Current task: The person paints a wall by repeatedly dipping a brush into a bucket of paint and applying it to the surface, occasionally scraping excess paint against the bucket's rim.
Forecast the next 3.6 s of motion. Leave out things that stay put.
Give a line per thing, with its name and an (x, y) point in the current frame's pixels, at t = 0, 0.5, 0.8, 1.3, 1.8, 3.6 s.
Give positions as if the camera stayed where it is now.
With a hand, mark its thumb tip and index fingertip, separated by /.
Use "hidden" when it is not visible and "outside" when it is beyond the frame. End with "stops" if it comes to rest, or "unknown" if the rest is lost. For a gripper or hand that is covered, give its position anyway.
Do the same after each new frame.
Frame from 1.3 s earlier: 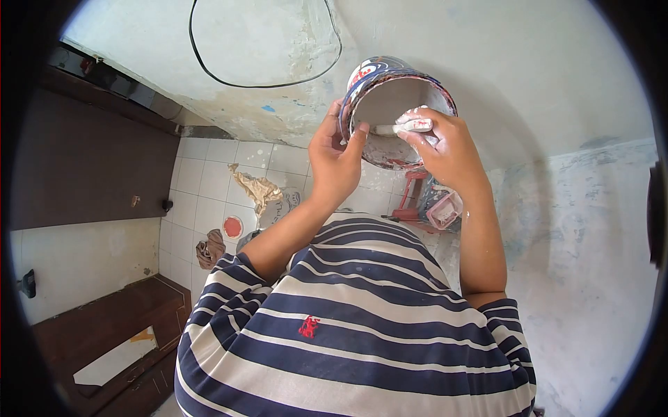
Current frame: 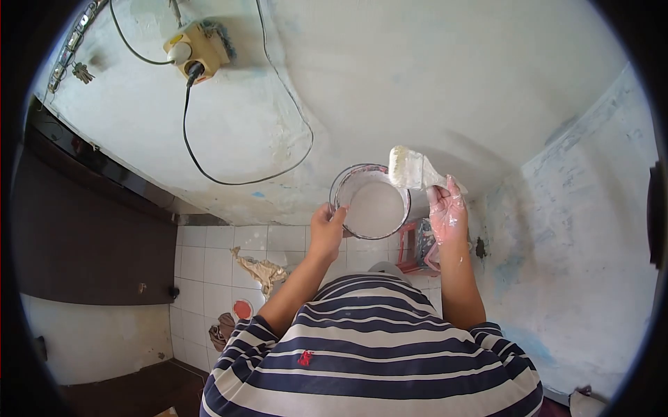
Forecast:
blue paint bucket: (372, 201) (389, 184) (397, 181) (418, 176) (426, 187) (409, 171)
white paint brush: (421, 172) (440, 190) (447, 193) (466, 156) (535, 74) hidden
left hand: (346, 205)/(345, 213) (365, 189)/(362, 198) (375, 189)/(374, 193) (397, 184)/(396, 192) (404, 193)/(403, 201) (386, 188)/(382, 195)
right hand: (453, 181)/(445, 176) (451, 204)/(454, 197) (456, 211)/(473, 201) (492, 164)/(487, 162) (566, 100)/(557, 91) unknown

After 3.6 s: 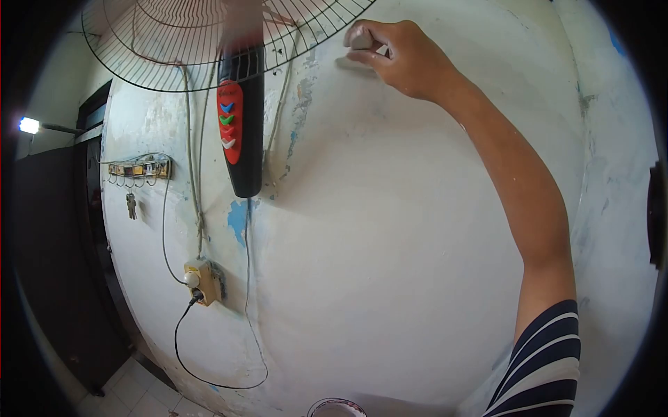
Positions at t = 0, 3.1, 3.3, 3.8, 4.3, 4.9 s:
blue paint bucket: (337, 410) outside outside outside outside outside
white paint brush: (362, 40) (477, 346) outside outside outside outside
right hand: (358, 50)/(356, 36) (523, 386)/(527, 363) outside outside outside outside

